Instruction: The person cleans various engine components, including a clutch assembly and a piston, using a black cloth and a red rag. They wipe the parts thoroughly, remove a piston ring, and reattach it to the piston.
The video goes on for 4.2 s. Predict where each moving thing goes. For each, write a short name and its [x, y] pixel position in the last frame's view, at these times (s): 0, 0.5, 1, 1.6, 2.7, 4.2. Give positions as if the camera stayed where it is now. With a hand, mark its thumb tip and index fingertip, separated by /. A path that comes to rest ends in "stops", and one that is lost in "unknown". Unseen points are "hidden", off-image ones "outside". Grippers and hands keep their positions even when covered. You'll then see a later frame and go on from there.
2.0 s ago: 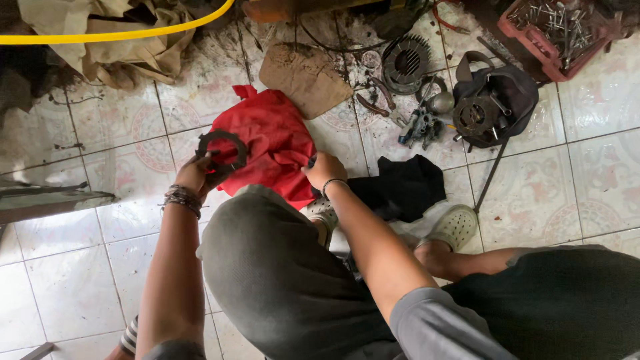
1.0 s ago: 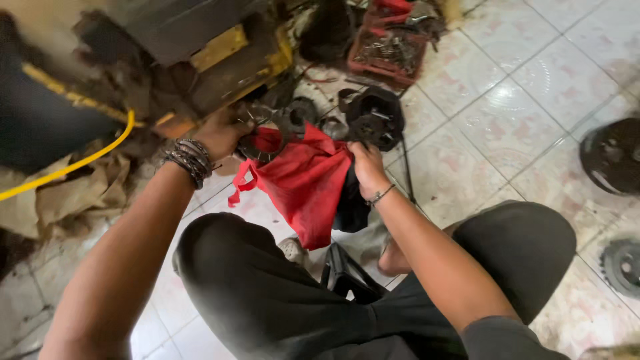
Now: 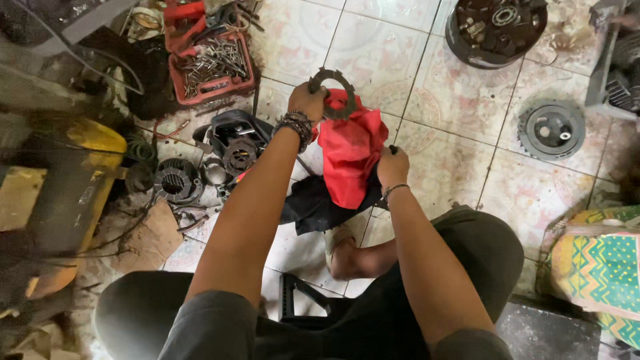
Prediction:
toothed clutch plate ring: [331, 94] [294, 113] [211, 116] [318, 150] [345, 168] [342, 161]
red cloth bag: [350, 150] [335, 158] [342, 173] [342, 173] [344, 153] [346, 145]
black cloth: [320, 205] [312, 208] [285, 213] [333, 235] stops
left hand: [327, 89]/[322, 91] [299, 114]/[291, 107] [200, 131]/[207, 125] [309, 158]/[309, 148] [335, 200]/[339, 193] [324, 202]/[324, 181]
right hand: [386, 150]/[384, 151] [323, 218]/[332, 201] [246, 203]/[237, 206] [340, 157]/[343, 158] [355, 169]/[357, 165] [355, 165]/[362, 163]

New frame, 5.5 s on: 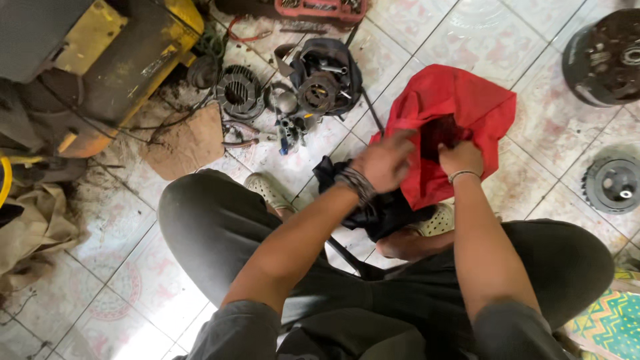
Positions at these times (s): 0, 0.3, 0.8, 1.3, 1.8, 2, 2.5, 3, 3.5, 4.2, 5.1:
black cloth: [375, 208] [375, 208] [347, 196] [340, 177] [336, 170] [340, 177] [348, 181] [353, 164] [359, 163] [370, 181] [314, 195]
silver metal piston: [286, 102] [286, 102] [286, 102] [290, 98] [280, 93] [277, 78] [285, 86] [330, 168] [342, 171] [361, 175] hidden
left hand: [407, 168]/[415, 149] [305, 146]/[300, 149] [298, 133]/[292, 130] [295, 113]/[290, 97] [291, 105]/[273, 95] [289, 86]/[268, 80] [279, 71]/[273, 45] [350, 161]/[341, 129] [343, 138]/[353, 126] [357, 152]/[359, 146] [331, 136]/[338, 136]
right hand: [439, 145]/[451, 150] [393, 118]/[395, 122] [359, 194]/[362, 190] [349, 168]/[350, 167] [352, 168]/[358, 170] [344, 171]/[350, 173] [369, 161]/[364, 143] [355, 154]/[345, 125] [352, 168]/[346, 135] [420, 126]/[400, 134] [348, 160]/[337, 130]

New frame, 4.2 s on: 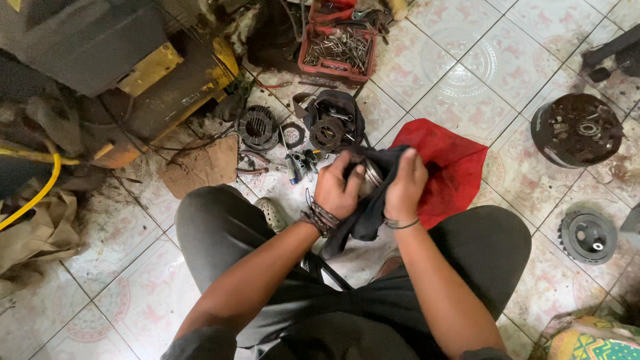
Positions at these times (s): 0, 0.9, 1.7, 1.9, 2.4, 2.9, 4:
black cloth: [370, 198] [324, 197] [368, 199] [370, 204] [362, 194] [352, 192] [341, 176]
silver metal piston: [366, 178] hidden [367, 179] [364, 180] [352, 172] [348, 157] [333, 181]
left hand: [361, 168]/[363, 164] [341, 156]/[346, 157] [358, 157]/[356, 153] [345, 160]/[362, 157] [334, 155]/[344, 156] [326, 136]/[344, 140] [325, 151]/[350, 156]
right hand: [413, 155]/[396, 161] [355, 171]/[347, 147] [396, 161]/[379, 161] [397, 152]/[384, 162] [374, 179]/[376, 144] [348, 186]/[364, 157] [355, 204]/[362, 156]

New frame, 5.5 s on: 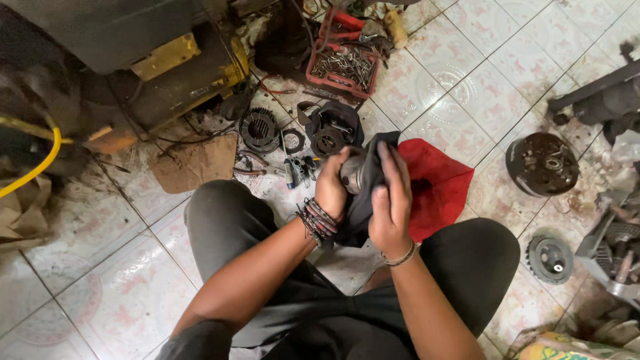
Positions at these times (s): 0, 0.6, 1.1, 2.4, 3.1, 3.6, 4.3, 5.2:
black cloth: [366, 192] [369, 213] [338, 234] [337, 228] stops
silver metal piston: [353, 173] [358, 179] [316, 94] [302, 188] [374, 113] [413, 122] [422, 106] [409, 109]
thin metal piston ring: hidden hidden hidden hidden [413, 77] [466, 72] [447, 55] [438, 75]
left hand: [343, 158]/[353, 150] [348, 151]/[359, 155] [297, 81]/[309, 85] [291, 174]/[297, 186] [385, 90]/[385, 79] [449, 63]/[446, 77] [435, 56]/[433, 69] [426, 73]/[422, 78]
right hand: [382, 189]/[381, 148] [417, 177]/[400, 171] [348, 187]/[341, 187] [339, 143]/[339, 143] [425, 87]/[426, 86] [462, 52]/[464, 44] [455, 79]/[445, 84] [457, 78]/[453, 91]

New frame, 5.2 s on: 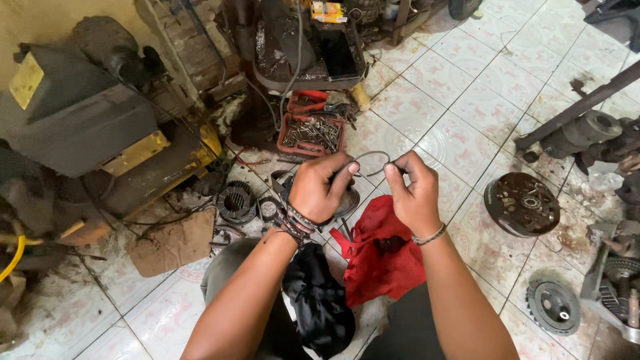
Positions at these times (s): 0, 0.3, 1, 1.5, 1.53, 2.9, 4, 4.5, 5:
silver metal piston: [346, 200] [349, 200] [356, 199] [357, 206] [357, 206] [385, 187] [360, 163] [367, 169] [367, 170]
thin metal piston ring: [371, 164] [376, 167] [375, 156] [373, 152] [373, 152] [416, 143] [414, 152] [386, 155] [384, 161]
left hand: [354, 168]/[355, 170] [362, 176]/[359, 177] [368, 181]/[362, 167] [355, 161]/[356, 169] [355, 160]/[356, 171] [361, 163]/[361, 162] [376, 174]/[351, 146] [378, 182]/[357, 148] [388, 188]/[363, 146]
right hand: [391, 163]/[391, 174] [398, 154]/[375, 174] [392, 164]/[384, 171] [388, 163]/[379, 169] [387, 164]/[378, 170] [418, 151]/[414, 150] [405, 150]/[415, 134] [398, 155]/[396, 145] [396, 156]/[386, 146]

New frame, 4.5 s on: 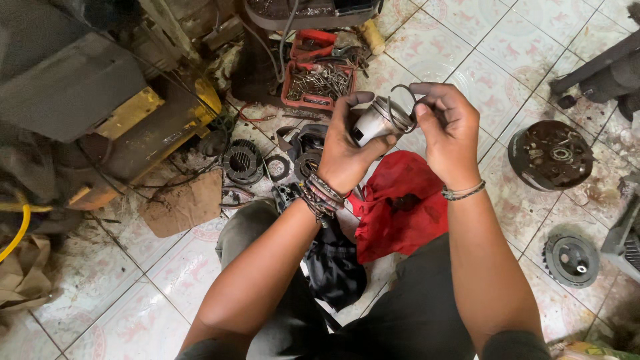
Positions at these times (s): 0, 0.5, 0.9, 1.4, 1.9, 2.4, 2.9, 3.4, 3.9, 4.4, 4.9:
silver metal piston: [380, 123] [381, 125] [378, 124] [380, 124] [368, 125] [359, 120] [353, 128] [358, 122] stops
thin metal piston ring: [403, 105] [401, 112] [394, 117] [395, 118] [381, 116] [371, 107] [365, 106] [369, 110] stops
left hand: [394, 138]/[369, 98] [405, 146]/[376, 96] [395, 146]/[376, 92] [391, 152]/[386, 92] [394, 140]/[377, 94] [370, 115]/[357, 86] [334, 108]/[351, 92] [358, 114]/[354, 83] [367, 121]/[355, 81] [370, 123]/[364, 90] [369, 119]/[363, 89]
right hand: [418, 105]/[416, 92] [415, 106]/[404, 94] [397, 133]/[401, 95] [402, 134]/[402, 103] [394, 129]/[395, 111] [383, 129]/[394, 110] [385, 126]/[391, 112] [387, 129]/[393, 109] [379, 125]/[391, 110] [379, 133]/[392, 115] [380, 127]/[392, 117]

